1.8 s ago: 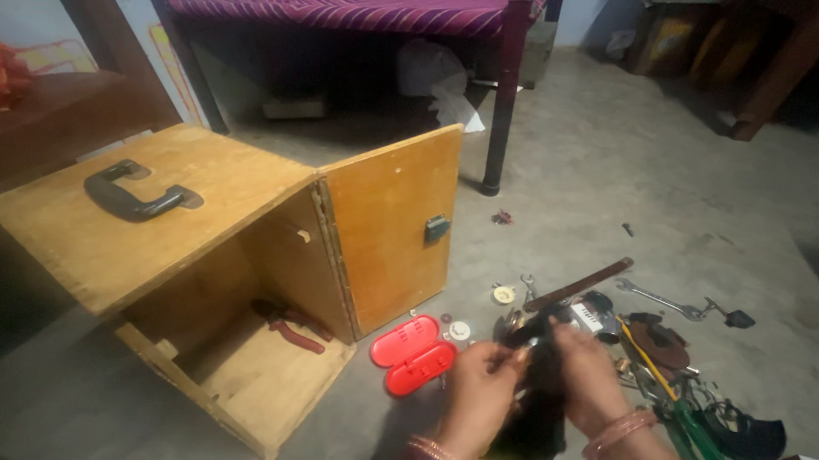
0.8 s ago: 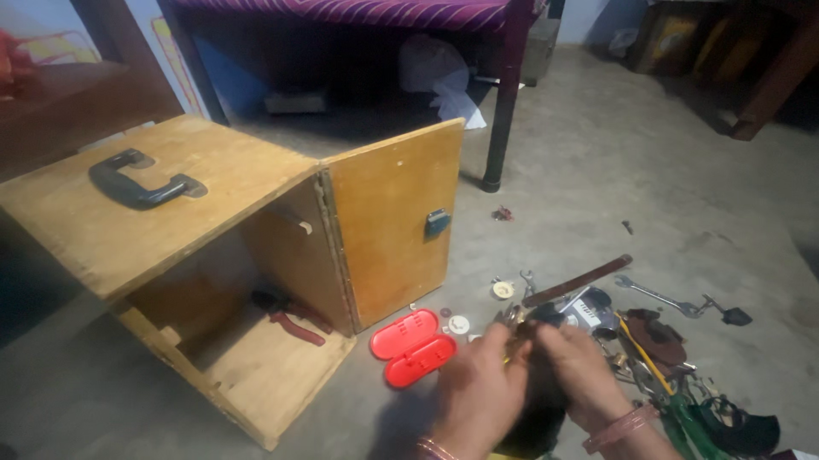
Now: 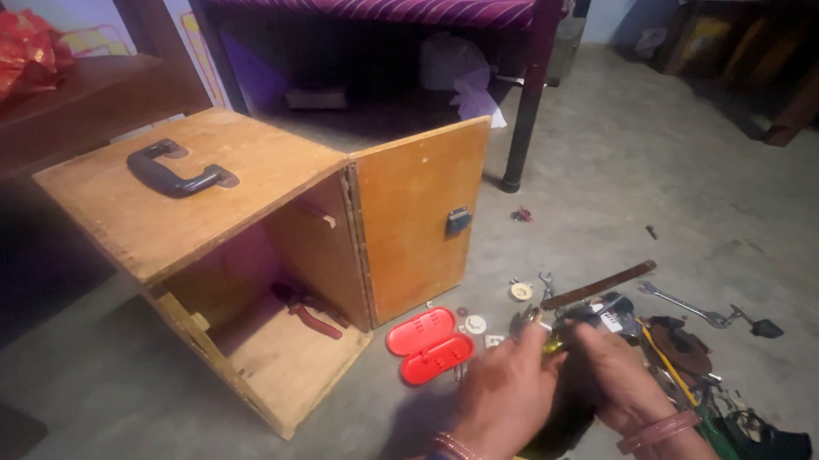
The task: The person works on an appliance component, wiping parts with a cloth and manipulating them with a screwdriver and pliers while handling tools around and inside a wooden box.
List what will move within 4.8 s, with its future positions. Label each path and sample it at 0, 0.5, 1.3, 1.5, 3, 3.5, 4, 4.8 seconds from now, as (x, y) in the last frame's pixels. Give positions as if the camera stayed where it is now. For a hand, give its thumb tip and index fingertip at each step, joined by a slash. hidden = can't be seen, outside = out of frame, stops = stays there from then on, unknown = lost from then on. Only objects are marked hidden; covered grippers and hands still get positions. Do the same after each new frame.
yellow-handled screwdriver: (552, 344) (548, 340) (550, 336) (568, 342) (585, 368) (534, 333) (513, 327) (485, 320)
black cloth: (571, 390) (570, 389) (569, 391) (575, 398) (610, 384) (586, 376) (508, 348) (493, 365)
left hand: (557, 358)/(538, 340) (554, 349)/(532, 341) (553, 354)/(528, 339) (562, 368)/(549, 344) (588, 394)/(559, 377) (525, 342)/(528, 339) (491, 336)/(495, 309) (470, 326)/(480, 305)
right hand: (583, 328)/(565, 333) (574, 319)/(556, 333) (571, 312)/(560, 339) (579, 311)/(555, 335) (639, 300)/(627, 329) (651, 299)/(607, 312) (511, 367)/(509, 333) (503, 377)/(502, 355)

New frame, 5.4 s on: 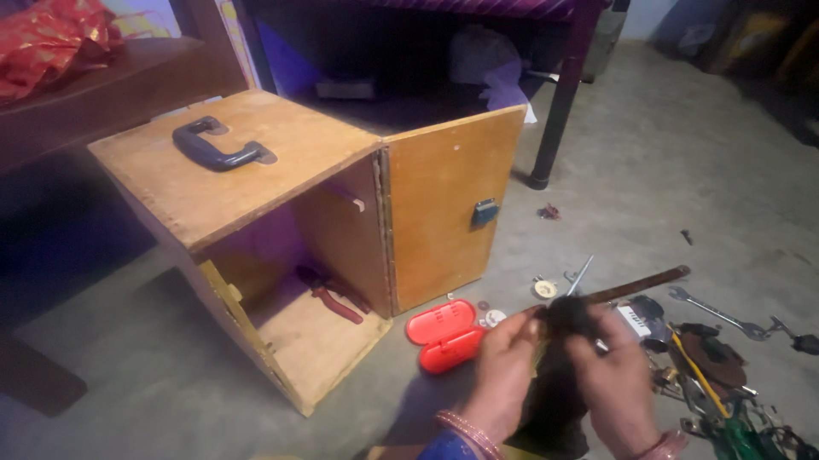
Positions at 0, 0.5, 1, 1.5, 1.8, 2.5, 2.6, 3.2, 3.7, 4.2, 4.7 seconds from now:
yellow-handled screwdriver: (543, 340) (543, 341) (525, 306) (538, 338) (524, 324) (523, 346) (531, 350) (526, 351) (521, 342) (519, 341) (502, 333)
black cloth: (559, 377) (558, 376) (527, 365) (554, 381) (529, 368) (548, 378) (558, 376) (554, 379) (550, 383) (553, 378) (558, 371)
left hand: (535, 324)/(547, 313) (539, 316)/(543, 324) (501, 307)/(517, 300) (535, 325)/(542, 320) (505, 320)/(521, 321) (514, 319)/(530, 328) (528, 327)/(535, 335) (512, 322)/(524, 337) (511, 326)/(523, 341) (507, 320)/(520, 337) (489, 318)/(507, 323)
right hand: (571, 339)/(574, 315) (573, 335)/(577, 316) (530, 381)/(536, 342) (562, 351)/(569, 326) (538, 391)/(541, 360) (556, 357)/(566, 329) (572, 352)/(582, 326) (557, 364)/(565, 335) (559, 361)/(567, 326) (559, 342)/(567, 321) (593, 332)/(566, 314)

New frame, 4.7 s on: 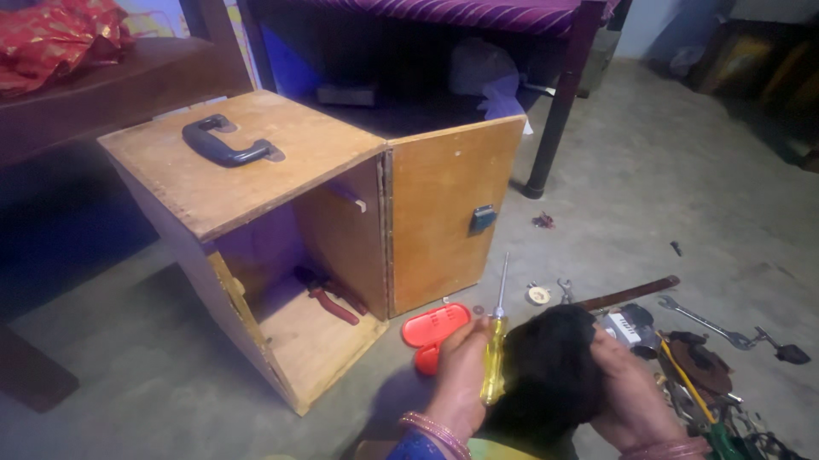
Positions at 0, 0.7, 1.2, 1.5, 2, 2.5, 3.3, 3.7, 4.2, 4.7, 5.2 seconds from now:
yellow-handled screwdriver: (496, 335) (507, 344) (522, 360) (495, 333) (502, 332) (501, 333) (519, 331) (540, 343) (523, 331) (540, 329) (538, 334)
black cloth: (550, 373) (530, 399) (539, 405) (505, 403) (514, 390) (516, 388) (553, 381) (587, 400) (598, 378) (590, 378) (568, 380)
left hand: (484, 320)/(502, 325) (502, 329)/(512, 320) (522, 342)/(530, 334) (486, 329)/(495, 320) (489, 334)/(500, 320) (493, 348)/(485, 309) (466, 302)/(484, 304) (483, 358)/(489, 358) (493, 345)/(499, 333) (515, 350)/(518, 338) (516, 348)/(517, 340)
right hand: (585, 336)/(559, 318) (533, 367)/(531, 339) (545, 362)/(546, 337) (519, 396)/(510, 365) (520, 388)/(516, 359) (519, 382)/(515, 359) (553, 368)/(569, 329) (584, 355)/(582, 319) (606, 323)/(636, 320) (592, 321)/(614, 308) (587, 329)/(597, 316)

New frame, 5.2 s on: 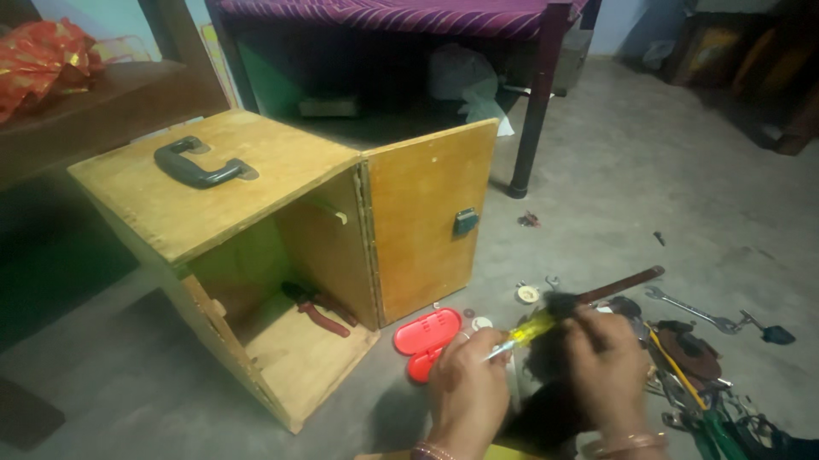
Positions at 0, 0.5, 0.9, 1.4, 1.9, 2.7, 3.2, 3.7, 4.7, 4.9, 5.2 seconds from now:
yellow-handled screwdriver: (522, 335) (519, 336) (513, 322) (521, 349) (525, 329) (427, 346) (337, 329) (308, 326) (312, 325) stops
black cloth: (550, 381) (528, 389) (566, 393) (553, 401) stops
left hand: (502, 351)/(502, 343) (496, 351)/(492, 346) (488, 345)/(483, 334) (494, 363)/(494, 350) (456, 321)/(456, 312) (361, 310)/(369, 307) (316, 332)/(316, 320) (319, 328)/(327, 322) (282, 322)/(282, 313) stops
right hand: (572, 326)/(581, 313) (541, 345)/(540, 324) (572, 347)/(577, 336) (570, 323)/(547, 327) (580, 322)/(564, 319) (463, 383)/(465, 371) (345, 343)/(352, 335) (316, 332)/(328, 333) (338, 361)/(330, 340) stops

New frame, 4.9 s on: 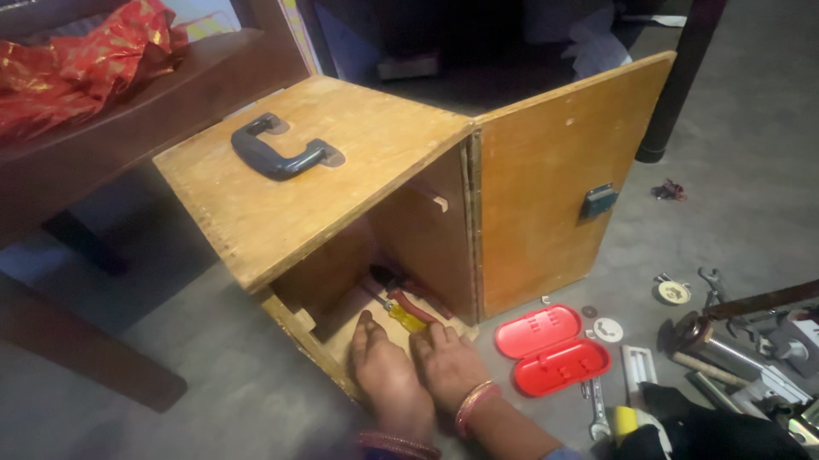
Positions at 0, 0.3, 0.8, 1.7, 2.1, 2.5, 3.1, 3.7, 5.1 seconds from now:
long screwdriver with green handle and yellow shaft: outside outside outside outside outside outside outside outside (750, 424)
left hand: (368, 322)/(370, 308) (373, 322)/(374, 308) (373, 324)/(373, 308) (451, 323)/(443, 310) (621, 394)/(613, 346) outside/(745, 399) outside/(756, 410) outside/(737, 403) (635, 439)/(626, 395)
right hand: (424, 360)/(417, 337) (428, 362)/(417, 338) (430, 366)/(422, 340) (517, 401)/(493, 356) (690, 449)/(668, 388) outside outside outside (759, 346)/(729, 340)

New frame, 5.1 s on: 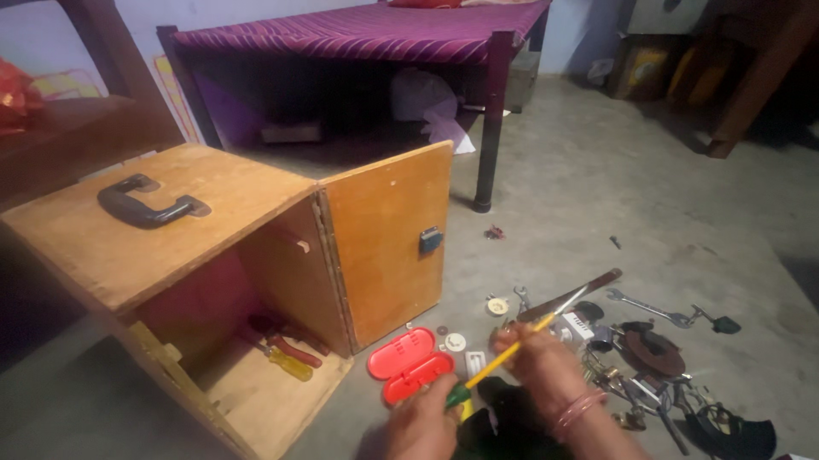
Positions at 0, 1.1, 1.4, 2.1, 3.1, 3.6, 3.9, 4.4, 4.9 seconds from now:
black cloth: (512, 422) (512, 422) (512, 422) (504, 421) (519, 333) (511, 335) (538, 313) (583, 274) (599, 279)
long screwdriver with green handle and yellow shaft: (493, 365) (486, 375) (483, 381) (464, 364) (503, 342) (529, 311) (534, 315) (553, 332) (570, 333)
left hand: (459, 410)/(452, 380) (444, 415)/(438, 390) (440, 417)/(432, 396) (442, 404)/(430, 390) (490, 386)/(477, 368) (492, 387)/(480, 352) (508, 371)/(497, 344) (513, 380)/(515, 359) (540, 391)/(526, 362)
right hand: (524, 328)/(511, 329) (502, 350)/(499, 365) (522, 352)/(514, 357) (524, 399)/(523, 366) (543, 299)/(537, 290) (509, 343)/(506, 325) (535, 317)/(532, 303) (617, 266)/(595, 267) (641, 265)/(616, 280)

